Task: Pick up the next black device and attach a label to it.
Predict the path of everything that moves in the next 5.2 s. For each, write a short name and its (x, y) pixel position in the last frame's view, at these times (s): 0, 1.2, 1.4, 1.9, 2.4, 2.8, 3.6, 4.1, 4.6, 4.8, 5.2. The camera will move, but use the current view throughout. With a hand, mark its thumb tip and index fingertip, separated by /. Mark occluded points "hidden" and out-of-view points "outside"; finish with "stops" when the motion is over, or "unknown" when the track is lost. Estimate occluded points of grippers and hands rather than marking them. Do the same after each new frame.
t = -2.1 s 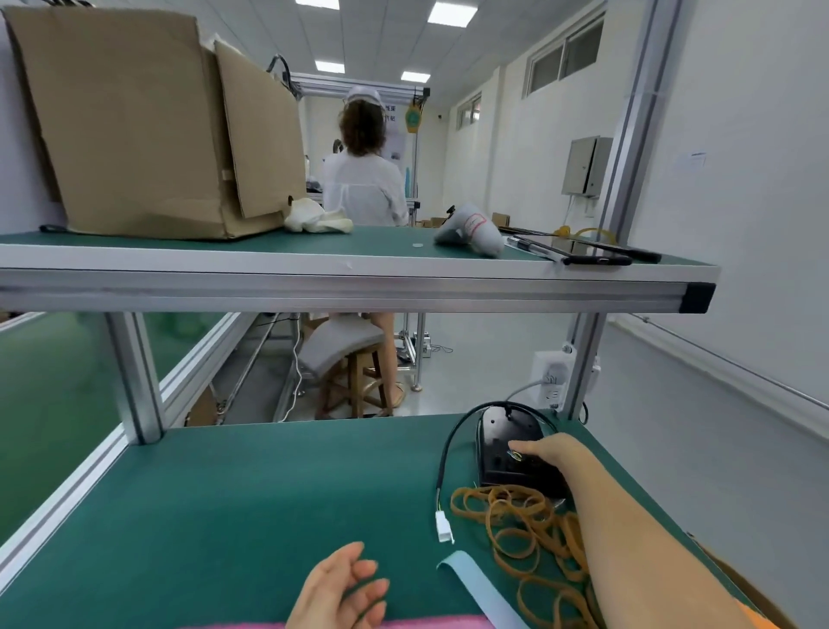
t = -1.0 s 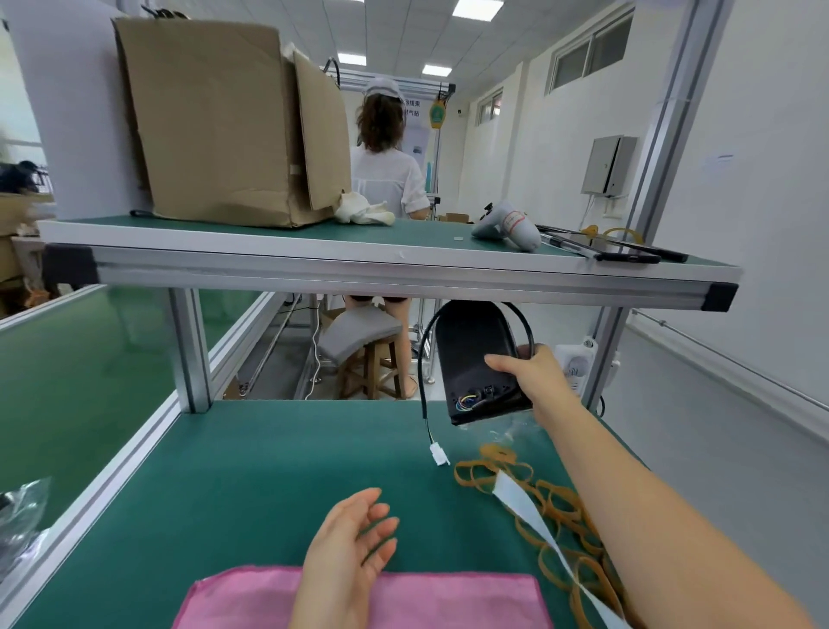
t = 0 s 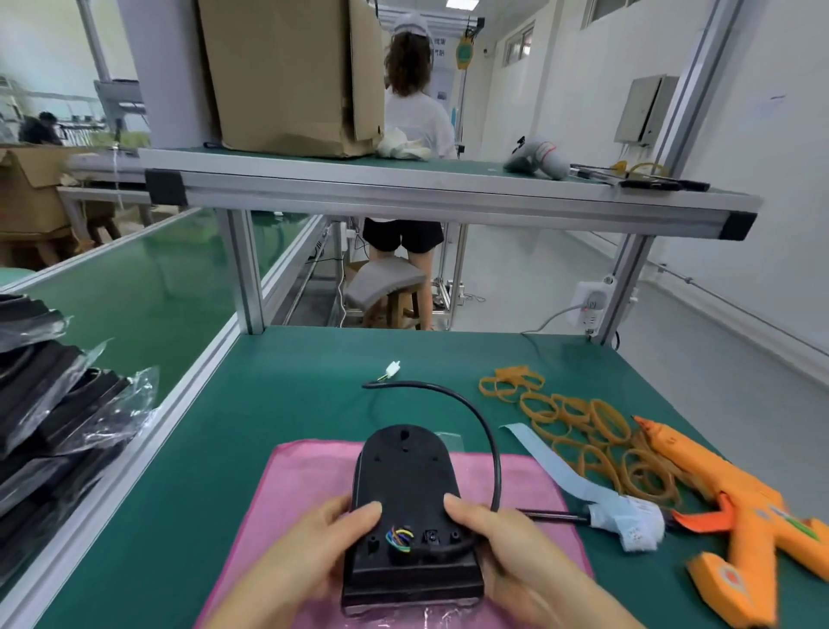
black device with cable: (409, 516) (436, 521) stops
small white label: hidden hidden hidden hidden hidden hidden hidden (451, 477) (433, 482) stops
left hand: (385, 513)/(392, 505) (595, 501)/(571, 500) (604, 503)/(595, 508) (635, 493)/(630, 480) (637, 554)/(624, 540) (625, 539)/(615, 539) (540, 481)/(540, 506) (436, 466)/(430, 477) (419, 470)/(410, 481) (415, 468)/(408, 484) (419, 462)/(415, 465)
right hand: (439, 510)/(417, 523) (617, 520)/(638, 512) (628, 506)/(635, 511) (639, 516)/(634, 466) (636, 512)/(635, 469) (638, 514)/(637, 474) (559, 481)/(561, 494) (457, 468)/(466, 478) (441, 474)/(449, 487) stops

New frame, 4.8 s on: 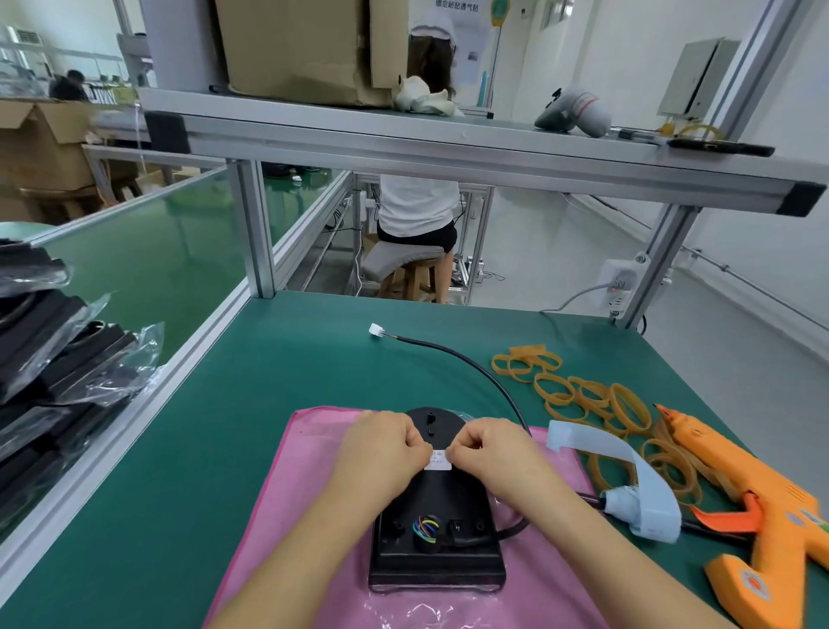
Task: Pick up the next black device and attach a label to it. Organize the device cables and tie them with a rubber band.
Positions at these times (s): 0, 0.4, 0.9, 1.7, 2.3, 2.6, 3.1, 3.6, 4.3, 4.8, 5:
black device with cable: (437, 503) (437, 503) (437, 503) (438, 496) (437, 497) (438, 497) (442, 494) (447, 473) (468, 450) (467, 465) (469, 475)
small white label: (438, 459) (437, 462) (436, 463) (434, 461) (434, 461) (435, 462) (438, 460) (452, 442) (471, 422) (469, 427) (465, 435)
left hand: (418, 443)/(409, 459) (423, 437)/(418, 440) (401, 431)/(396, 430) (418, 487)/(391, 504) (418, 488)/(391, 498) (419, 489)/(394, 495) (407, 484)/(402, 495) (420, 461)/(409, 441) (428, 460)/(417, 415) (411, 357)/(410, 322) (429, 336)/(430, 307)
right hand: (449, 449)/(456, 466) (445, 451)/(455, 460) (465, 448)/(474, 450) (506, 498)/(510, 511) (515, 503)/(514, 514) (513, 506)/(512, 517) (487, 480)/(487, 486) (496, 479)/(498, 485) (492, 451)/(497, 417) (500, 446)/(467, 444) (501, 458)/(466, 455)

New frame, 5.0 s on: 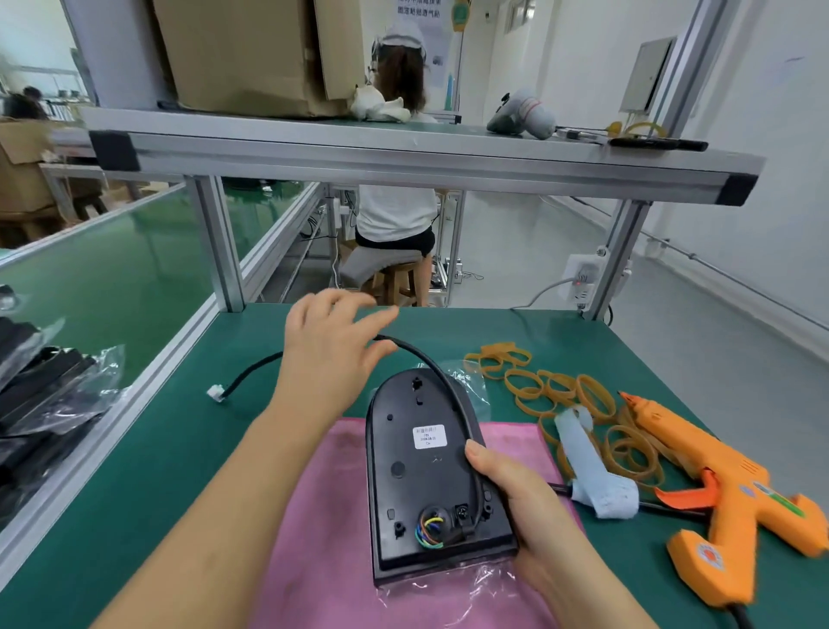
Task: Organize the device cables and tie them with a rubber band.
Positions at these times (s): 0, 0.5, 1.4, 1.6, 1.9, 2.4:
black device with cable: (431, 475) (442, 451) (433, 435) (428, 435) (409, 431) (396, 418)
small white label: (429, 436) (442, 414) (434, 401) (428, 400) (410, 396) (393, 384)
left hand: (391, 341)/(391, 312) (393, 361)/(381, 366) (417, 423)/(416, 422) (403, 427)/(412, 422) (390, 419)/(405, 423) (375, 407)/(394, 416)
right hand: (462, 455)/(432, 455) (471, 434)/(442, 435) (464, 419)/(432, 416) (457, 417)/(434, 421) (461, 448)/(465, 404) (447, 537)/(415, 515)

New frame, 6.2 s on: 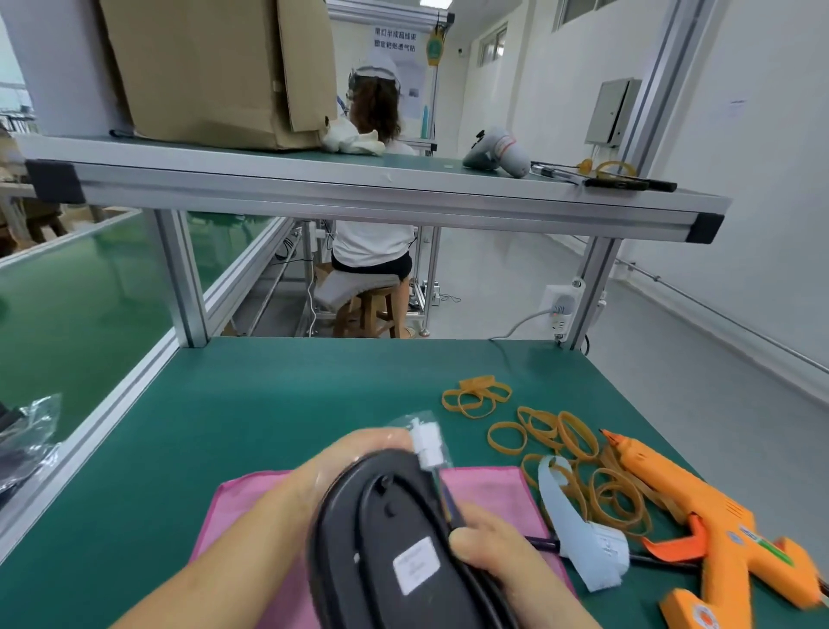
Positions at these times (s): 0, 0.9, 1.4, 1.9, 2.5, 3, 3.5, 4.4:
black device with cable: (402, 558) (428, 544) (446, 533) (422, 544) (429, 538) (397, 536) (400, 548) (394, 553)
small white label: (416, 565) (428, 523) (442, 497) (415, 512) (393, 504) (375, 498) (386, 515) (389, 520)
tan rubber band: hidden (411, 453) (441, 490) (431, 488) (463, 495) (407, 488) (417, 508) (415, 521)
left hand: (416, 448)/(433, 473) (362, 495)/(350, 492) (400, 539)/(384, 541) (387, 524)/(377, 525) (453, 531)/(441, 530) (370, 488)/(392, 497) (363, 507)/(385, 514) (383, 508)/(387, 507)
right hand: (429, 554)/(405, 529) (450, 527)/(445, 516) (467, 499)/(461, 506) (435, 511)/(447, 496) (431, 504)/(461, 455) (442, 513)/(442, 473) (456, 498)/(453, 498) (451, 524)/(457, 509)

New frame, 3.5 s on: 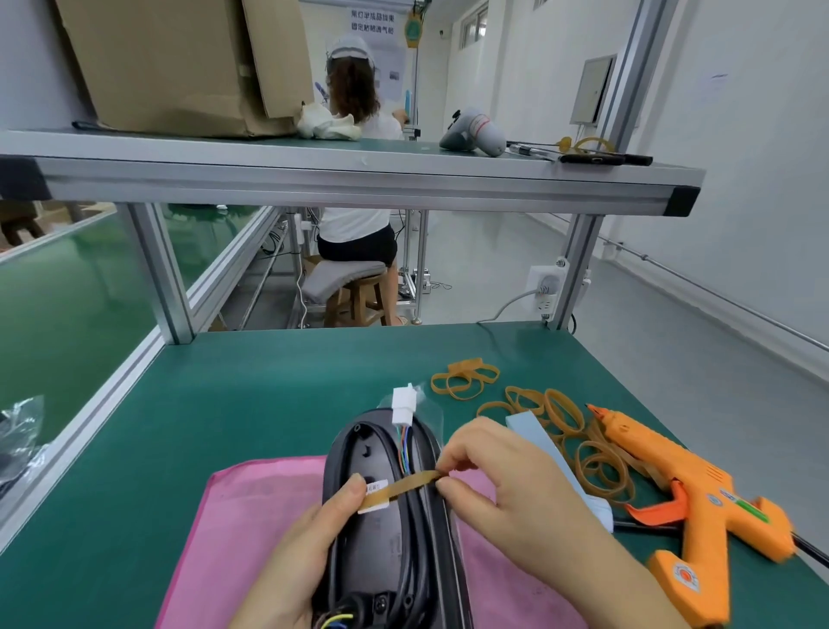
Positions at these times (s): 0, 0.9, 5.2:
black device with cable: (389, 525) (383, 531) (381, 545)
small white label: (374, 495) (378, 500) (421, 585)
tan rubber band: (402, 485) (402, 499) (443, 569)
left hand: (351, 488)/(374, 495) (371, 488)/(376, 488) (394, 455)/(396, 457)
right hand: (439, 474)/(437, 474) (437, 500)/(443, 486) (400, 521)/(361, 509)

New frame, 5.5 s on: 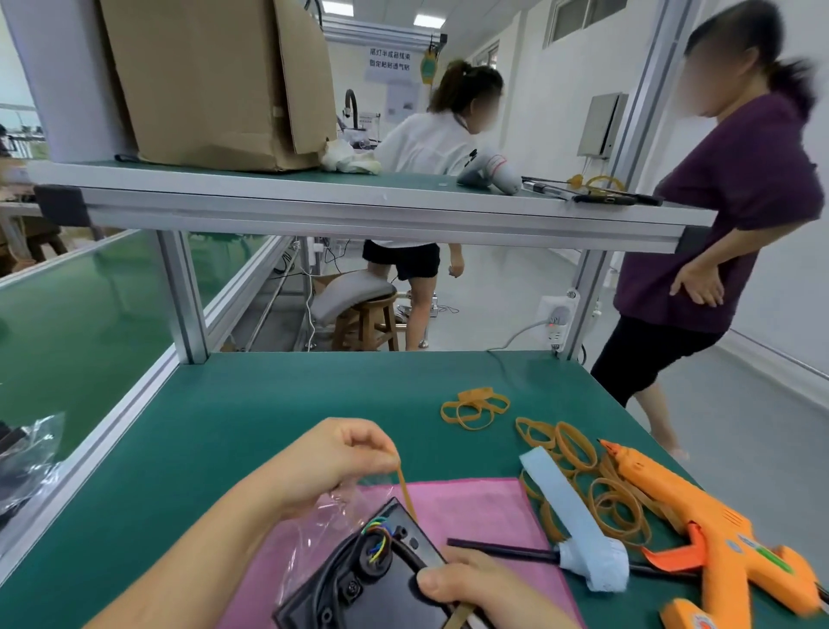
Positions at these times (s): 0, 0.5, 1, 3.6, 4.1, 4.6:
black device with cable: (382, 586) (393, 578) (403, 570) hidden hidden (399, 572)
small white label: (433, 625) (430, 622) (426, 619) hidden hidden (403, 609)
tan rubber band: (459, 615) (454, 609) (450, 605) hidden hidden (399, 604)
tan rubber band: (404, 490) (419, 505) (427, 500) (422, 507) (406, 517) (393, 526)
left hand: (398, 470)/(396, 469) (412, 496)/(414, 491) (407, 493)/(402, 497) (353, 516)/(337, 514) (300, 471)/(305, 472) (358, 434)/(372, 463)

